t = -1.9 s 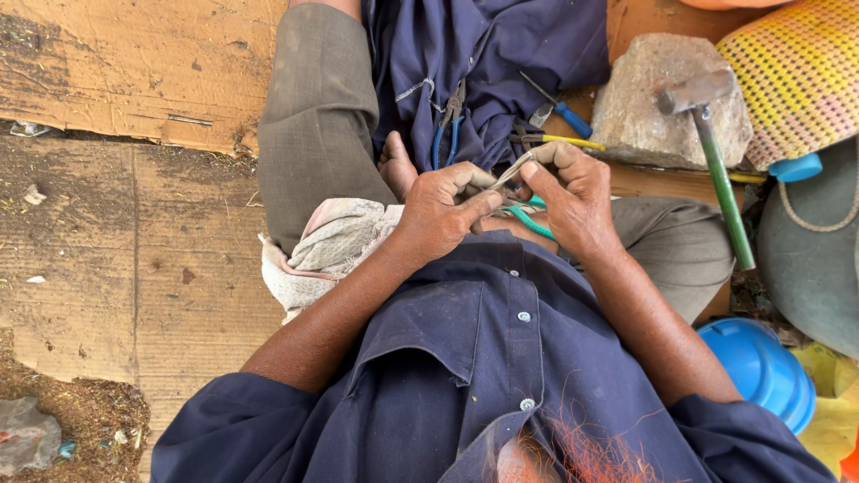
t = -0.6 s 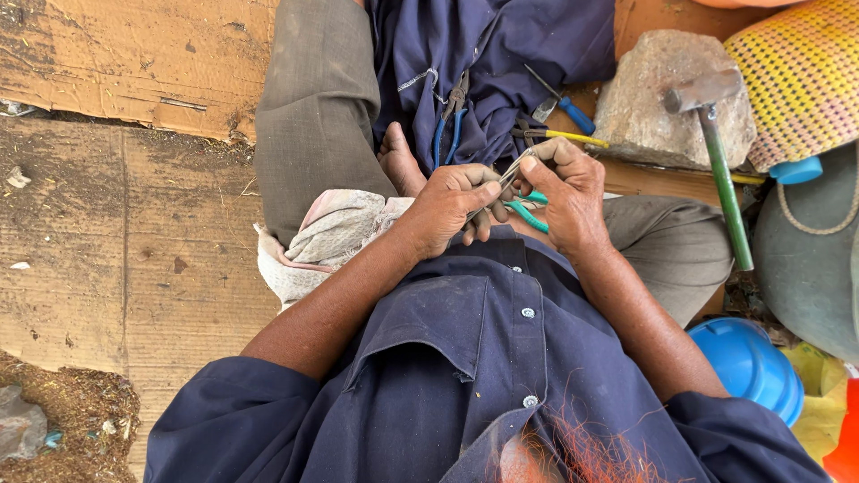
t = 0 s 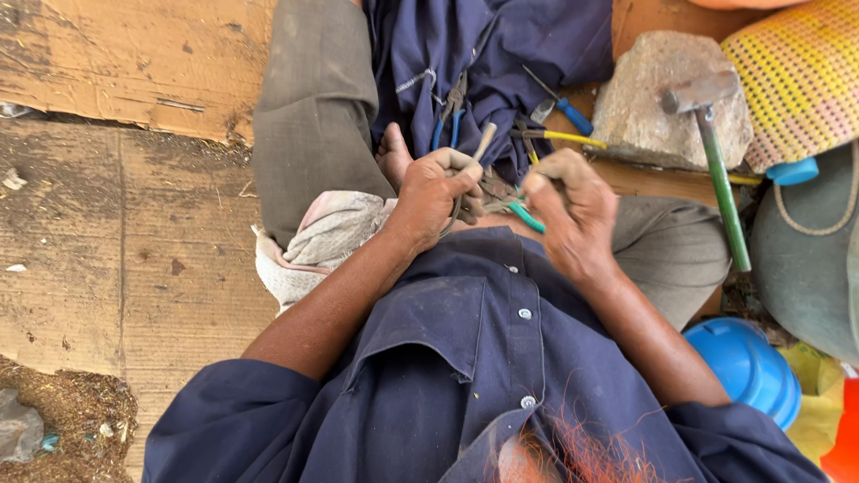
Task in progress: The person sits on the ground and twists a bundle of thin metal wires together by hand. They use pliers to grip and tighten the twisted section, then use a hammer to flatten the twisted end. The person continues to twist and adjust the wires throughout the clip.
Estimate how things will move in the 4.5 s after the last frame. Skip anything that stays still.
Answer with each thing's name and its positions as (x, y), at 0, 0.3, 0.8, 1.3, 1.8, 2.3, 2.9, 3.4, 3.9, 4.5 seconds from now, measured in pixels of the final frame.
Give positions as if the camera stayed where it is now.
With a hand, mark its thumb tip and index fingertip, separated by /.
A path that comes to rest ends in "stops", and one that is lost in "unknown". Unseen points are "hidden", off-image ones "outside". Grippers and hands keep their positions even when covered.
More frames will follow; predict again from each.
bundle of thin metal wires: (471, 165) (461, 162) (486, 179) (497, 177) (491, 171) (489, 181) (493, 201) (454, 166) (480, 172) (500, 170)
left hand: (472, 168)/(474, 172) (457, 161)/(470, 167) (483, 179)/(501, 190) (491, 191)/(504, 194) (487, 187)/(488, 186) (473, 207)/(468, 196) (461, 223)/(475, 193) (454, 174)/(453, 172) (478, 177)/(489, 179) (495, 185)/(492, 178)
right hand: (540, 183)/(535, 189) outside (524, 160)/(517, 157) (527, 157)/(525, 161) (523, 162)/(525, 169) (514, 167)/(521, 160) (517, 185)/(512, 190) (527, 199)/(527, 203) outside (529, 153)/(525, 154)

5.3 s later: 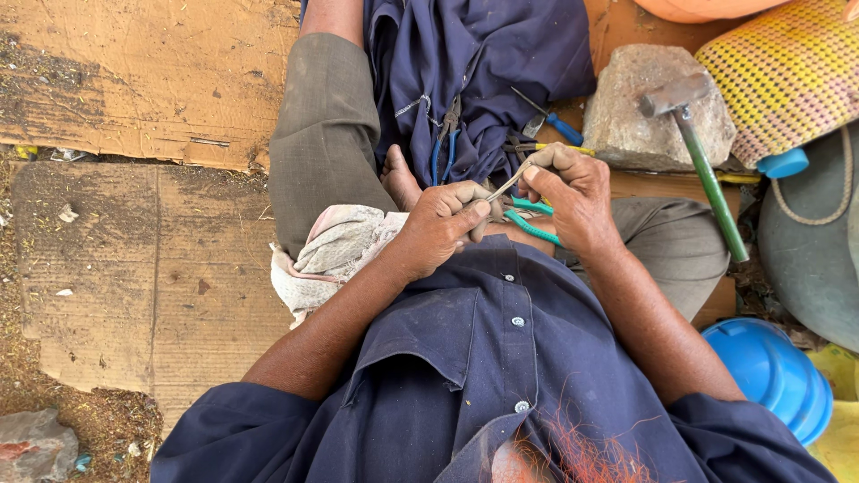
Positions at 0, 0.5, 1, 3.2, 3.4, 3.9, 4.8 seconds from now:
bundle of thin metal wires: (499, 192) (497, 196) (491, 190) (452, 156) (509, 171) (511, 197) (507, 212)
left hand: (487, 204)/(499, 213) (483, 209)/(492, 225) (482, 207)/(486, 210) (448, 174)/(458, 167) (494, 177)/(509, 177) (499, 201)/(510, 211) (492, 219)/(502, 233)
right hand: (531, 171)/(524, 175) (527, 177)/(518, 184) (520, 181)/(520, 187) (774, 76)/(751, 81) (698, 75)/(692, 60) (537, 166)/(529, 161) (530, 187)/(527, 192)

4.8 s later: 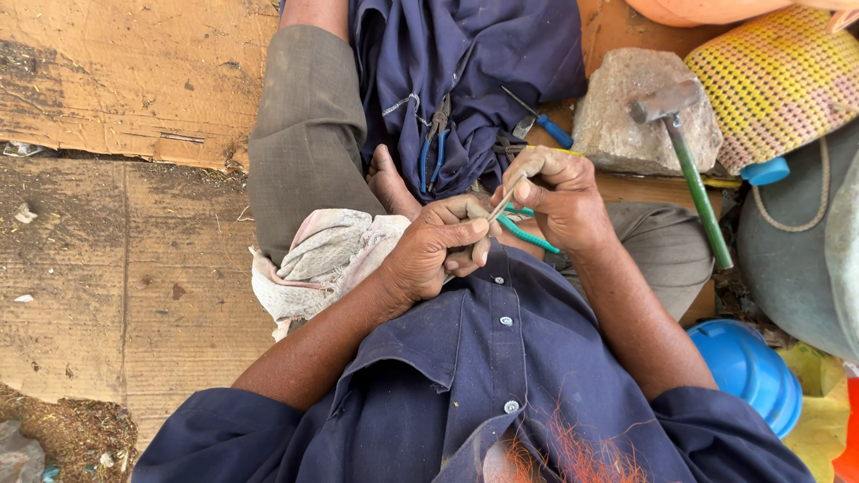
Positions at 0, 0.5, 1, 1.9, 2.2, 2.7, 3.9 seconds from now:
bundle of thin metal wires: (494, 212) (490, 203) (493, 214) (484, 203) (497, 196) (494, 194) hidden
left hand: (479, 219)/(489, 233) (480, 211)/(486, 225) (482, 208)/(484, 215) (474, 206)/(488, 219) (479, 225)/(492, 228) (471, 220)/(485, 225) (341, 119)/(386, 137)
right hand: (517, 186)/(514, 191) (516, 188)/(513, 192) (521, 196)/(516, 196) (529, 175)/(526, 176) (556, 159)/(550, 166) outside unknown

